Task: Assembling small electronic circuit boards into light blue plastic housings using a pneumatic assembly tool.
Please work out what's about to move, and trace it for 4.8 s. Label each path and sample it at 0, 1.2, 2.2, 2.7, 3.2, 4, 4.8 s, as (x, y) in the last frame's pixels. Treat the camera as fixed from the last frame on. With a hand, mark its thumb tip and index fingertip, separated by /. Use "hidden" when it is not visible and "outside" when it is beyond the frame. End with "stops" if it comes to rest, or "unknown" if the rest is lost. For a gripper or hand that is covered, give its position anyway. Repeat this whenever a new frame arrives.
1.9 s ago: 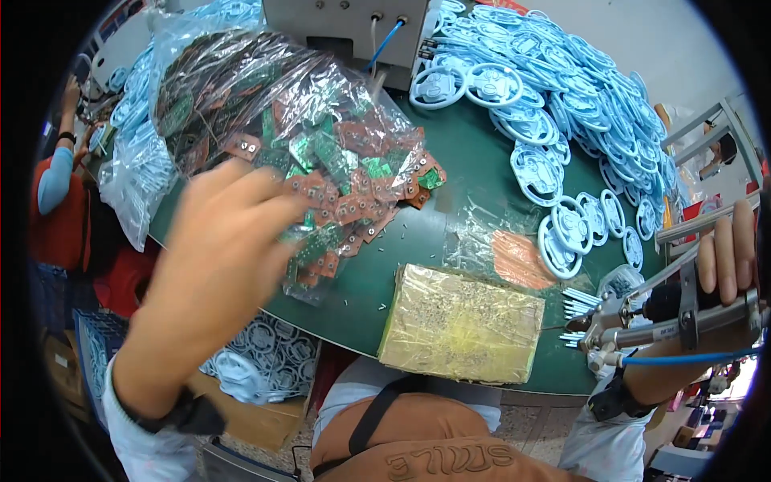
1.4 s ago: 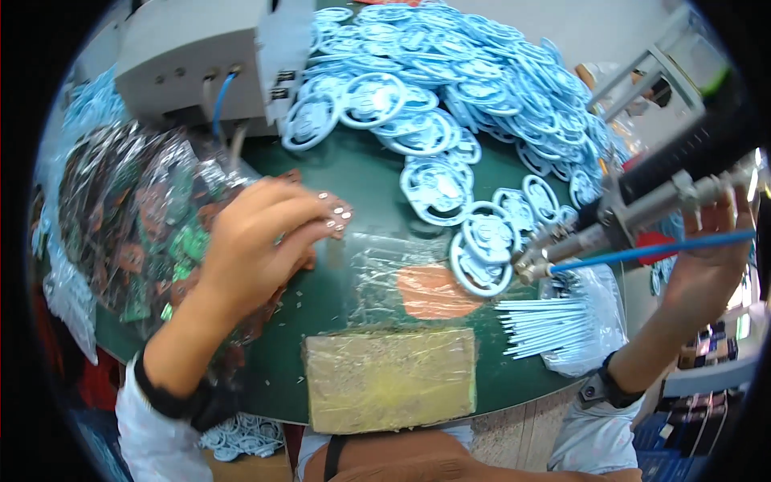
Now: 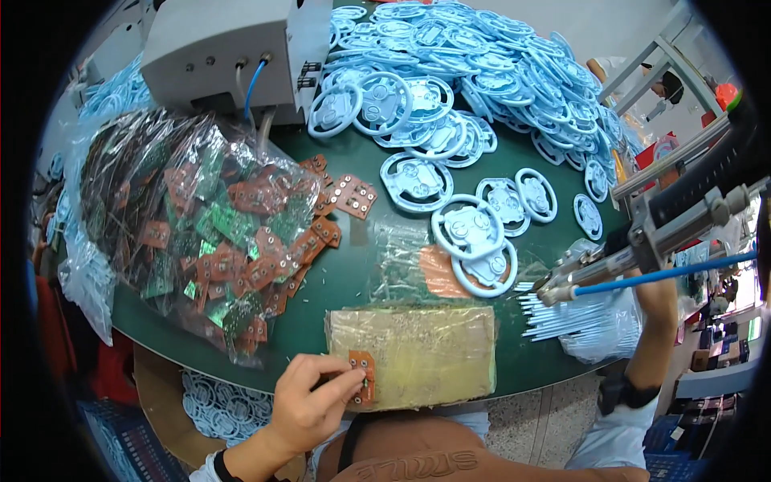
brown circuit board: (361, 377) (399, 400) (420, 381) (420, 374) hidden hidden hidden
blue wheel housing back half: hidden (416, 374) (422, 375) (420, 377) (416, 371) hidden (429, 355)
thin blue plastic rod: hidden (479, 364) (467, 375) (465, 376) (457, 369) hidden (508, 366)
left hand: (352, 385)/(359, 372) (384, 404)/(399, 396) (410, 393)/(422, 378) (412, 397)/(418, 377) (415, 400)/(435, 367) (441, 385)/(451, 359) (432, 395)/(442, 381)
right hand: (611, 259)/(605, 245) (495, 365)/(491, 360) (484, 378)/(479, 374) (481, 381)/(479, 376) (478, 374)/(473, 365) unknown

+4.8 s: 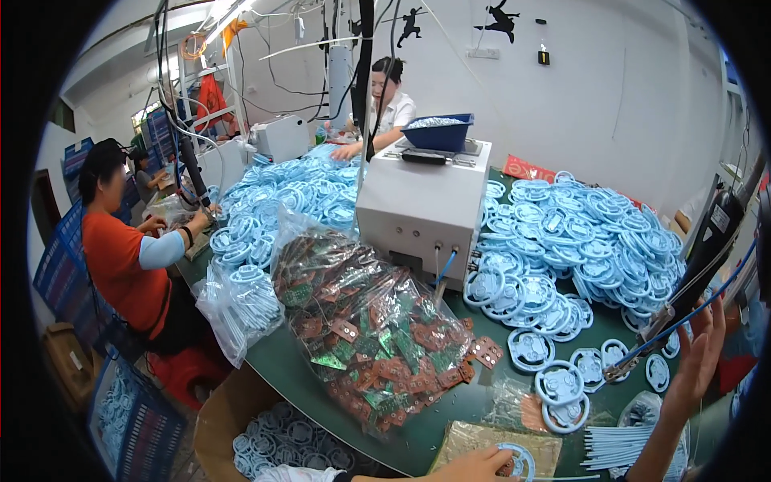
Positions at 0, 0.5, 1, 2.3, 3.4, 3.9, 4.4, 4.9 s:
pneumatic screwdriver: (693, 277) (650, 382) (588, 458) (589, 445) hidden (561, 480) stops
thin blue plastic rod: (564, 478) (553, 472) hidden (536, 480) (544, 466) stops
left hand: outside outside/(517, 476) outside/(514, 479) outside/(490, 479) outside/(495, 469) outside/(495, 469) unknown
right hand: (702, 339)/(717, 297) (680, 334)/(657, 318) (648, 427)/(675, 327) (651, 410)/(653, 316) unknown

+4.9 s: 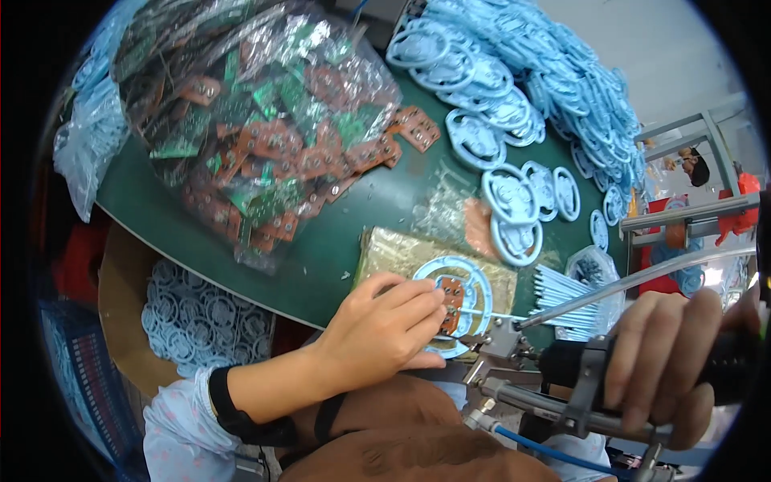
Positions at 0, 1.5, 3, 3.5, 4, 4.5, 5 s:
pneumatic screwdriver: (590, 368) (664, 103) (664, 103) (664, 103) (664, 314) (613, 347) (600, 344)
blue wheel housing back half: (451, 306) (444, 309) (460, 326) (436, 307) (447, 302) stops
thin blue plastic rod: (504, 317) hidden (591, 284) hidden hidden hidden hidden
blue wheel housing front cover: (476, 139) (455, 314) (439, 292) (422, 311) (442, 310) (448, 309) (450, 308)
left hand: (438, 361)/(441, 313) (430, 310)/(439, 287) (424, 322)/(434, 271) (392, 349)/(455, 268) (413, 339)/(460, 262) (415, 339)/(466, 268) (414, 336)/(471, 268)
right hand: (681, 400)/(690, 376) (457, 351)/(462, 308) (474, 317)/(487, 294) (620, 270)/(646, 238) (759, 271)/(757, 228) (691, 393)/(700, 376) (691, 374)/(696, 357)

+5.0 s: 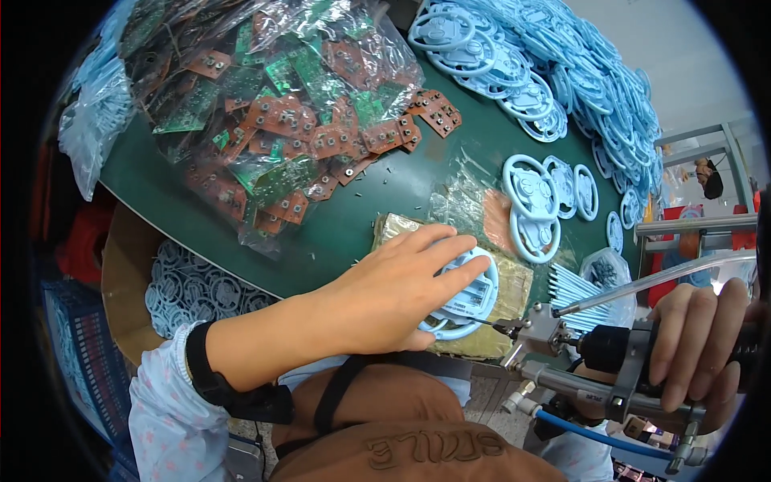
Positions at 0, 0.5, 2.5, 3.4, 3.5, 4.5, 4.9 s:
pneumatic screwdriver: (617, 352) (605, 402) (661, 339) (661, 322) (661, 319) (619, 320) (600, 320)
blue wheel housing back half: (458, 294) (460, 295) (433, 279) (448, 310) (446, 305) stops
blue wheel housing front cover: (460, 301) (463, 302) (433, 282) (453, 316) (451, 311) (443, 315) (443, 316)
left hand: (423, 329)/(487, 261) (428, 327)/(491, 262) (434, 331)/(474, 309) (419, 348)/(486, 294) (425, 339)/(471, 291) (415, 336)/(443, 254) (415, 335)/(445, 254)

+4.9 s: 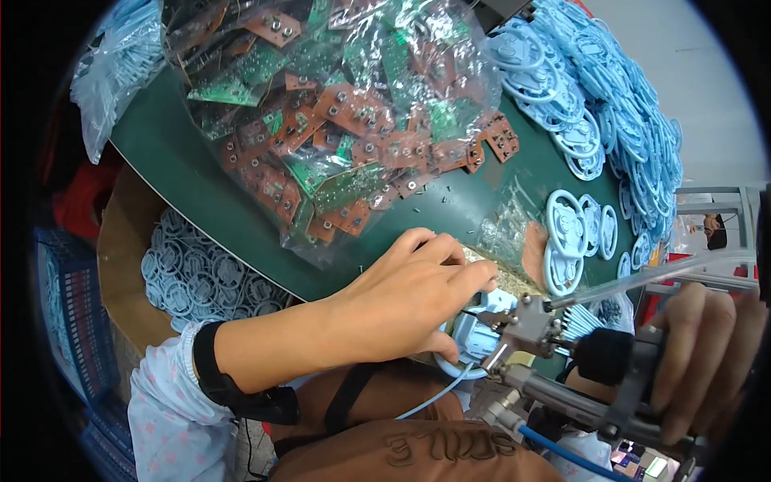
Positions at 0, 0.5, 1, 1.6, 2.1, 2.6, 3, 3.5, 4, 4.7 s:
pneumatic screwdriver: (612, 359) (726, 388) (721, 306) (693, 271) stops
brown circuit board: (500, 137) (500, 137) (483, 204) (455, 295) (461, 318) (450, 318) (446, 316) (440, 321) (419, 303) (450, 345)
blue wheel housing back half: (607, 230) (607, 230) (607, 230) (612, 232) (591, 224) (591, 224) (626, 289) (497, 324) (474, 319) (470, 323)
blue wheel housing half: hidden hidden hidden hidden hidden hidden (583, 311) (583, 311) (577, 311) (583, 195)
blue wheel housing half: hidden hidden hidden (589, 153) (584, 147) (607, 175) (581, 170) stops
left hand: (448, 352)/(492, 282) (410, 380)/(423, 357) (485, 150)/(485, 147) (431, 338)/(467, 329) (446, 330)/(472, 315) (429, 334)/(460, 320) (421, 326)/(454, 315) (424, 330)/(449, 320) (409, 314)/(430, 305) (438, 352)/(458, 345)

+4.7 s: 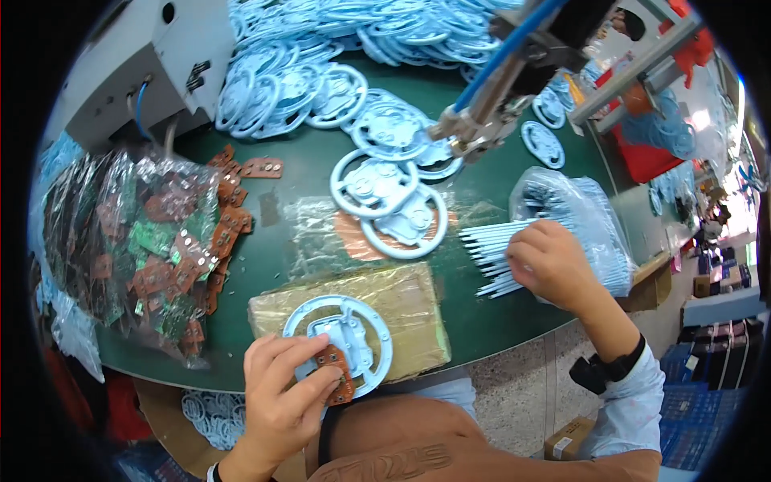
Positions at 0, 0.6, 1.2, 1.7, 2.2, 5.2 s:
pneumatic screwdriver: (530, 66) (530, 66) (530, 66) (530, 66) (530, 66) (577, 293)
brown circuit board: (335, 374) (344, 377) (334, 380) (339, 379) (343, 350) (360, 343)
blue wheel housing back half: (337, 346) (346, 348) (345, 350) (349, 349) (349, 349) (365, 346)
thin blue plastic rod: hidden (426, 327) (402, 339) (391, 342) (392, 342) (397, 356)
left hand: (330, 383)/(332, 372) (336, 387)/(339, 375) (329, 386)/(334, 371) (332, 388)/(338, 374) (337, 365)/(342, 351) (365, 404)/(348, 365)
right hand: (510, 266)/(512, 261) (449, 330)/(444, 321) (425, 338)/(420, 331) (422, 339)/(409, 331) (421, 341)/(410, 332) unknown

